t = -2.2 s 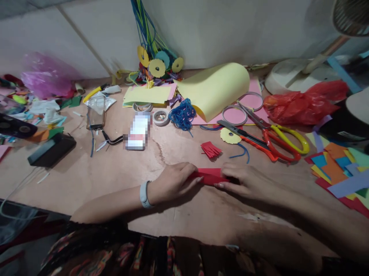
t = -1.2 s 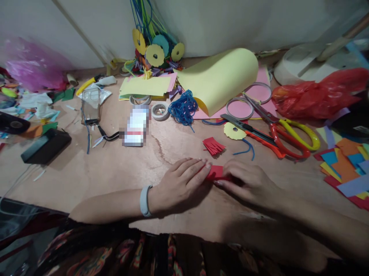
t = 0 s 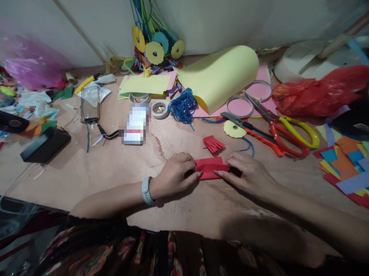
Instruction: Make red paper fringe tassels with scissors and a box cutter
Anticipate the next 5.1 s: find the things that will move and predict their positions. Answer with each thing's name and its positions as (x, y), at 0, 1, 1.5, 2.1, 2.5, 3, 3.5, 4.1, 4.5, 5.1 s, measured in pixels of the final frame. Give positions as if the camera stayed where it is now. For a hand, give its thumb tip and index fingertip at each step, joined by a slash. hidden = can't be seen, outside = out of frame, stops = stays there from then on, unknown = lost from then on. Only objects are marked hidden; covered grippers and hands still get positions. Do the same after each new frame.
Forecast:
folded red paper piece: (210, 169) (208, 166) (208, 167) (211, 165) (213, 164) (214, 164) (207, 166) (211, 173) (214, 143) (221, 161)
left hand: (201, 172)/(196, 175) (198, 167)/(194, 169) (199, 167)/(199, 161) (201, 194)/(214, 174) (203, 211)/(215, 176) (210, 213)/(222, 176) (185, 213)/(198, 180) (221, 196)/(225, 156) (219, 138)/(217, 134) (222, 159)/(214, 151)
right hand: (219, 170)/(229, 173) (218, 164)/(228, 168) (217, 164)/(228, 167) (218, 165)/(227, 163) (218, 163)/(224, 163) (217, 164)/(225, 163) (215, 165)/(221, 157) (227, 176)/(224, 181) (276, 132)/(294, 132) (234, 163)/(230, 165)

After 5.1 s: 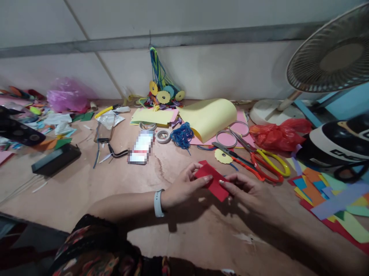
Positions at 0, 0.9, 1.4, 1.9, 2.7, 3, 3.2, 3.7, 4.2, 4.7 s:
folded red paper piece: (212, 181) (208, 195) stops
left hand: (212, 178)/(207, 172) (198, 190)/(203, 187) (199, 199)/(198, 196) (197, 198)/(201, 193) (203, 189)/(204, 184) (201, 187)/(202, 188) (199, 191)/(203, 188) (199, 200)/(198, 198) stops
right hand: (221, 183)/(220, 186) (218, 189)/(214, 189) (224, 196)/(216, 193) (226, 197)/(218, 194) (219, 188)/(214, 187) (217, 189)/(213, 187) (220, 191)/(215, 191) (226, 197)/(218, 197) stops

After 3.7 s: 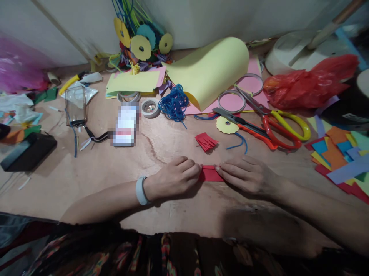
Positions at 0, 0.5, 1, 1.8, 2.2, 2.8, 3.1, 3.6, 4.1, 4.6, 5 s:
folded red paper piece: (209, 174) (210, 173) (210, 173) (210, 174) (207, 172) (212, 173) (209, 172) (207, 172) (207, 174) (213, 173) (220, 158)
left hand: (198, 179)/(197, 176) (195, 180)/(197, 178) (197, 180)/(197, 176) (195, 181)/(197, 175) (182, 177)/(188, 172) (212, 214)/(208, 166) (200, 211)/(198, 167) (200, 208)/(197, 166) (201, 190)/(200, 161) (204, 167)/(211, 158) (222, 162)/(221, 165)
right hand: (228, 173)/(219, 173) (230, 174)/(221, 174) (230, 173)/(221, 173) (215, 201)/(210, 168) (218, 195)/(216, 166) (217, 192)/(214, 165) (219, 192)/(218, 166) (212, 192)/(212, 163) (224, 172)/(217, 164) (229, 167)/(220, 162) (225, 150)/(222, 146)

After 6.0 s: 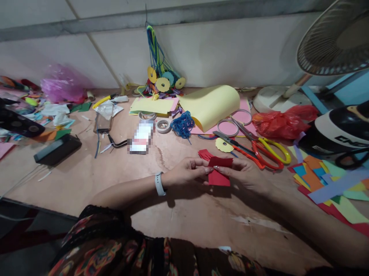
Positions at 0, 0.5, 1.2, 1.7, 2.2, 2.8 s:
folded red paper piece: (220, 171) (218, 172) (216, 176) (214, 176) (213, 176) (215, 167)
left hand: (215, 169)/(214, 173) (212, 166)/(215, 168) (212, 166)/(214, 168) (214, 169)/(214, 162) (213, 170)/(214, 162) (215, 166)/(210, 172)
right hand: (218, 168)/(212, 162) (224, 170)/(213, 167) (227, 175)/(213, 167) (212, 171)/(210, 179) (214, 172)/(210, 176) (216, 166)/(218, 172)

